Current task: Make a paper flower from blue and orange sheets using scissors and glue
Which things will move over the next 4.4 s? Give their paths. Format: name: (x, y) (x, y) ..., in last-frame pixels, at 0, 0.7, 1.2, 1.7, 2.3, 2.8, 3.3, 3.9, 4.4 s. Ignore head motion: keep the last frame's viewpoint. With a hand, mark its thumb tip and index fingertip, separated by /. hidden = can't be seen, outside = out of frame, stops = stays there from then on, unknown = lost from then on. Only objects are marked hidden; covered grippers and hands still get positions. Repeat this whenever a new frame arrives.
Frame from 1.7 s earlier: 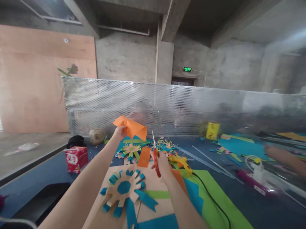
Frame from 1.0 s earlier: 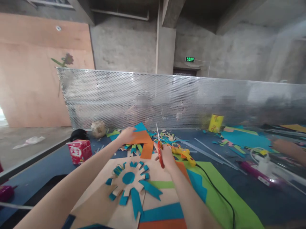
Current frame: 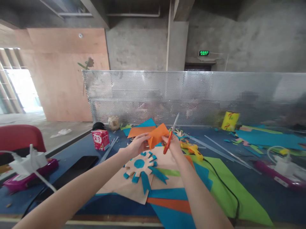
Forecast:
small orange rectangle: (158, 135) (152, 147) (134, 133) (128, 130) (135, 136) (137, 139) (138, 138) stops
red-handled scissors: (170, 135) (166, 134) (160, 143) (158, 148) (157, 146) stops
left hand: (151, 136)/(153, 135) (150, 142)/(148, 147) (133, 134)/(133, 137) (127, 131)/(127, 133) (134, 135)/(134, 138) (137, 137)/(136, 141) stops
right hand: (162, 133)/(163, 136) (155, 138)/(163, 136) (151, 144)/(157, 146) (149, 149)/(155, 152) (149, 147)/(155, 150) (148, 149)/(156, 150) (148, 147)/(157, 149) (148, 144)/(157, 150) (147, 148)/(155, 150)

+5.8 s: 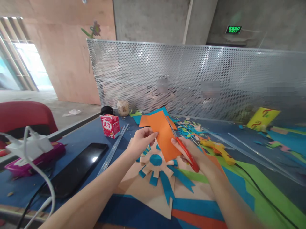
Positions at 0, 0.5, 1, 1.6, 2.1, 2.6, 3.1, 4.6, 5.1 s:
small orange rectangle: (164, 135) (165, 138) (166, 139) (167, 141) (167, 141) (165, 138) (140, 121) (147, 124) (150, 126)
red-handled scissors: (179, 141) (179, 142) (179, 142) (179, 141) (179, 140) (190, 136) hidden (189, 159) (189, 159)
left hand: (159, 132)/(156, 137) (158, 131)/(156, 138) (159, 132)/(157, 141) (161, 134)/(156, 143) (161, 134)/(156, 143) (159, 132)/(156, 139) (137, 122)/(138, 126) (142, 124)/(143, 126) (146, 124)/(146, 128)
right hand: (170, 140)/(178, 147) (170, 140)/(178, 148) (169, 139)/(176, 146) (170, 139)/(176, 147) (169, 139)/(177, 148) (183, 129)/(186, 141) unknown

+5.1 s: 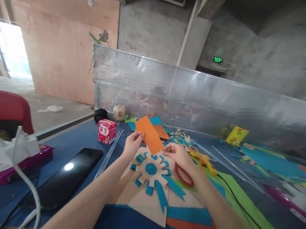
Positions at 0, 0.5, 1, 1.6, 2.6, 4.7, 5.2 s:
small orange rectangle: (150, 135) (158, 139) (153, 134) (154, 136) (152, 134) (140, 125) (140, 125)
red-handled scissors: (182, 172) (182, 172) (182, 172) (182, 172) (181, 166) hidden hidden
left hand: (146, 133)/(145, 137) (157, 142)/(154, 143) (151, 136)/(148, 136) (152, 137)/(149, 138) (156, 141)/(151, 140) (150, 136)/(147, 132) (151, 135)/(148, 132)
right hand: (163, 153)/(165, 151) (168, 153)/(166, 151) (177, 150)/(177, 152) (174, 148)/(174, 154) (183, 166)/(183, 166) unknown

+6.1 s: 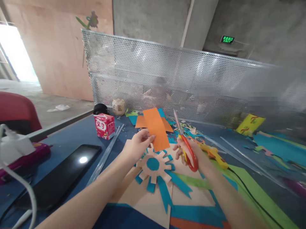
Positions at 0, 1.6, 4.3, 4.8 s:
small orange rectangle: (156, 129) (168, 141) (178, 140) (184, 136)
red-handled scissors: (184, 142) (183, 143) (191, 138) (196, 136)
pink drink carton: (105, 126) (105, 126) hidden (97, 123)
left hand: (156, 136)/(155, 134) (118, 119)/(80, 106) unknown
right hand: (175, 138)/(175, 147) (172, 145)/(179, 145) (180, 138)/(185, 140) (186, 135)/(191, 137)

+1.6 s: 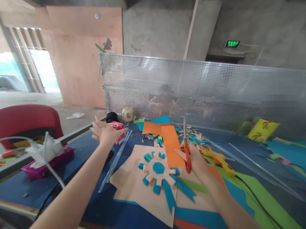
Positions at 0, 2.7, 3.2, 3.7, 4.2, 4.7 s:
small orange rectangle: (173, 146) (182, 145) (188, 142) (188, 141) (196, 138) (200, 139)
red-handled scissors: (186, 148) (194, 144) (199, 141) (199, 141) (215, 138) (219, 141)
pink drink carton: (118, 132) hidden (111, 130) stops
right hand: (177, 150)/(183, 150) (183, 143)/(189, 145) (190, 140)/(195, 143) (189, 141)/(194, 142) (201, 136)/(207, 139) (205, 136)/(209, 141)

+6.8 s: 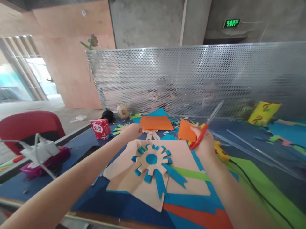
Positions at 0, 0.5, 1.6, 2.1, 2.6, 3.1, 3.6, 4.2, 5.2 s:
small orange rectangle: (187, 130) (189, 130) (166, 138) (165, 136) (162, 136) (160, 132) (158, 130) (150, 124) (139, 115)
red-handled scissors: (205, 128) (207, 128) (179, 136) (181, 136) (180, 136) (179, 137) (177, 137) (179, 137) (178, 149)
left hand: (140, 131)/(140, 133) (144, 131)/(143, 127) (172, 143)/(171, 145) (163, 139)/(163, 144) (158, 137)/(159, 137) (156, 133)/(155, 136) (155, 132)/(154, 134) (151, 129)/(148, 131) (144, 125)/(141, 124)
right hand: (191, 127)/(195, 130) (193, 125)/(199, 129) (171, 138)/(174, 137) (171, 139)/(175, 139) unknown

